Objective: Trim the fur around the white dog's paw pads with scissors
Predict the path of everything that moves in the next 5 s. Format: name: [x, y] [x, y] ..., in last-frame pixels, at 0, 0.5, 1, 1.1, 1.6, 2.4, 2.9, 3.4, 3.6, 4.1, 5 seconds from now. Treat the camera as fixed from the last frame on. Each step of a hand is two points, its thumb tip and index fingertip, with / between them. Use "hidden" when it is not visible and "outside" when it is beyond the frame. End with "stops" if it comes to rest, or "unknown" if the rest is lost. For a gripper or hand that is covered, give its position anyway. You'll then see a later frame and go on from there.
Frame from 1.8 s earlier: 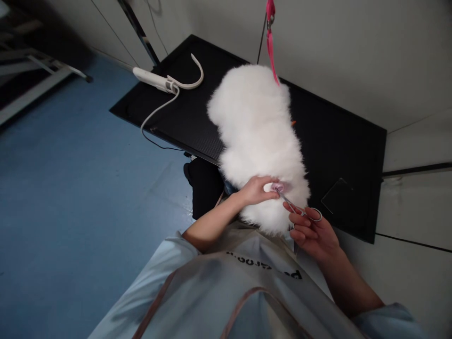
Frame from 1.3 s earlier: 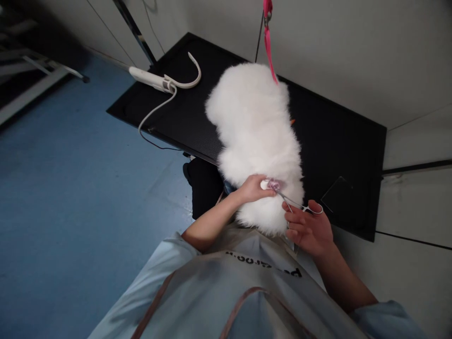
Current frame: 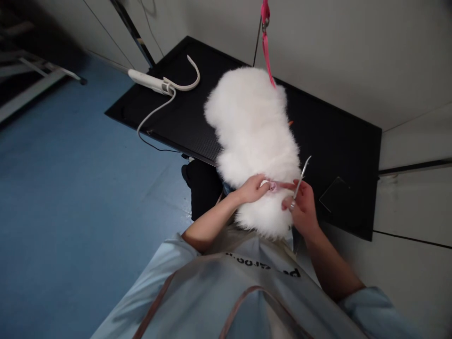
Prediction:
metal scissors: [299, 185] [287, 181] [291, 204] [290, 202] [288, 202] [285, 198] [285, 199] [284, 201] [281, 200] [282, 200] [284, 202]
left hand: [271, 185]/[271, 189] [265, 177]/[264, 182] [272, 181]/[272, 181] [272, 181]/[271, 181] [269, 183]/[269, 184] [267, 182]/[265, 185] [267, 182]/[266, 186] [266, 184]/[266, 185] [265, 185]/[264, 187] [265, 187]/[265, 187] [267, 189]/[266, 190]
right hand: [285, 200]/[292, 185] [278, 196]/[283, 182] [296, 204]/[282, 203] [295, 201]/[282, 201] [295, 206]/[283, 204] [289, 197]/[278, 200] [293, 201]/[280, 204] [290, 203]/[280, 204] [285, 203]/[278, 201] [284, 203]/[277, 201] [292, 200]/[278, 205]

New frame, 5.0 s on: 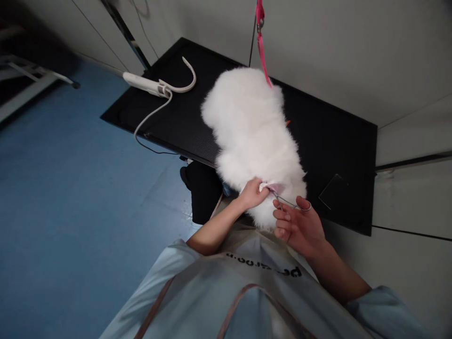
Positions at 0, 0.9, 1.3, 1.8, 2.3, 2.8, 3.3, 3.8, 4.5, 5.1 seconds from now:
metal scissors: [285, 201] [286, 204] [288, 205] [292, 206] [292, 203] [293, 206] [290, 205] [287, 203] [283, 176] [266, 173]
left hand: [267, 188]/[266, 189] [268, 189]/[271, 189] [270, 190]/[273, 188] [271, 190]/[274, 190] [272, 190]/[273, 190] [272, 190]/[272, 191] [272, 192]/[273, 189] [279, 194]/[278, 195] [257, 186]/[258, 190] [177, 164]/[184, 168]
right hand: [292, 198]/[279, 204] [290, 204]/[282, 202] [294, 206]/[284, 204] [299, 210]/[286, 206] [297, 201]/[284, 202] [296, 210]/[286, 206] [288, 206]/[281, 204] [304, 215]/[281, 208] [273, 192]/[281, 174] [256, 188]/[268, 169]

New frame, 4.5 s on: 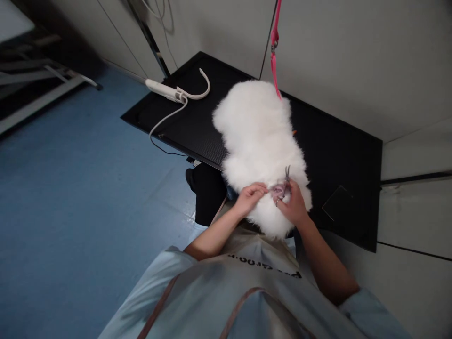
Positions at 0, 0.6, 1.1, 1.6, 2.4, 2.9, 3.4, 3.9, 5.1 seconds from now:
metal scissors: [287, 183] [271, 178] [279, 191] [311, 211] [295, 216] [292, 209] [288, 202] [284, 202] [321, 218]
left hand: [262, 190]/[262, 194] [186, 164]/[192, 169] [265, 192]/[264, 186] [270, 198]/[275, 190] [274, 193]/[276, 190] [273, 194]/[273, 191] [269, 189]/[270, 188] [266, 190]/[266, 188] [272, 189]/[277, 185]
right hand: [276, 198]/[285, 180] [260, 192]/[272, 174] [265, 201]/[278, 185] [293, 217]/[301, 197] [304, 218]/[291, 219] [293, 209]/[287, 209] [292, 198]/[283, 204] [289, 200]/[281, 204] [313, 228]/[313, 219]

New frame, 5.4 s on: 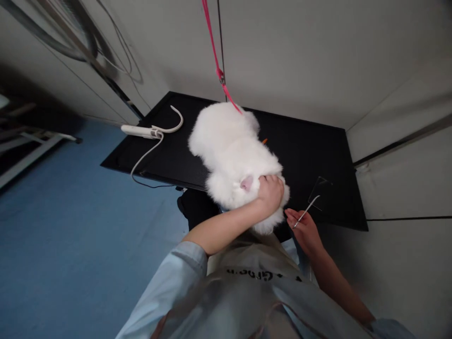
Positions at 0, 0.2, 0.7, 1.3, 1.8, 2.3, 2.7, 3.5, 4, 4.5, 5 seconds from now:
metal scissors: [306, 211] [300, 208] [270, 203] [273, 227] [255, 193] [241, 178] [256, 195] [250, 212] [246, 220] [242, 209] [246, 212]
left hand: [279, 188]/[280, 184] [265, 185]/[266, 185] [239, 176]/[240, 179] [249, 194]/[248, 187] [241, 181]/[247, 186] [250, 192]/[247, 198] [212, 188]/[212, 190] [237, 197]/[235, 197] [232, 187]/[230, 198] [208, 202]/[223, 202] [229, 209]/[232, 203]
right hand: [291, 220]/[300, 214] [290, 208]/[294, 213] [261, 201]/[258, 199] [273, 214]/[266, 217] [255, 190]/[251, 192] [247, 179]/[242, 176] [249, 204]/[246, 186] [240, 212]/[245, 197] [245, 212]/[243, 208] [236, 214]/[236, 200] [241, 216]/[240, 202]

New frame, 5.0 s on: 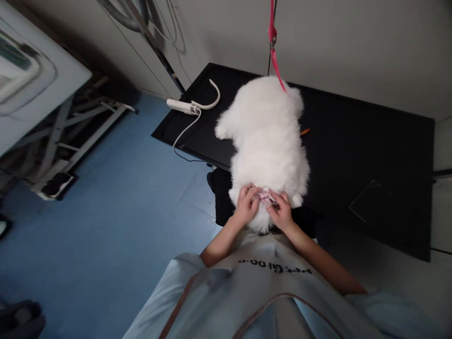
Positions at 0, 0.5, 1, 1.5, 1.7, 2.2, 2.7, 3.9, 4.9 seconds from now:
metal scissors: [273, 202] [277, 199] [281, 196] [296, 206] [309, 198] [295, 192] [320, 156] [281, 218] [281, 216]
left hand: [256, 196]/[260, 190] [264, 199]/[274, 197] [274, 198]/[271, 188] [283, 192]/[276, 184] [282, 193]/[279, 183] [278, 196]/[273, 192] [275, 198]/[274, 186] [274, 198]/[271, 191] [273, 198]/[270, 193]

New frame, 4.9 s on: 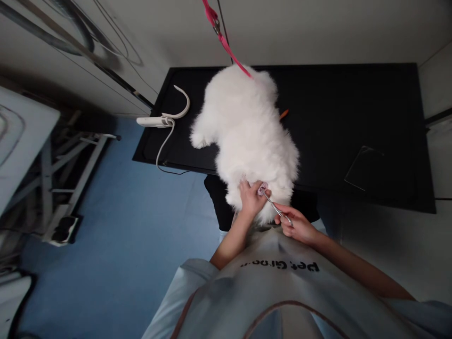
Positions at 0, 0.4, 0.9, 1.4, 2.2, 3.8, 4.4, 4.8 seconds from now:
right hand: [279, 218]/[270, 204] [278, 219]/[270, 204] [276, 218]/[268, 203] [274, 219]/[268, 203] [282, 217]/[272, 206] [278, 223]/[272, 206] [280, 222]/[275, 206] [290, 221]/[278, 213]

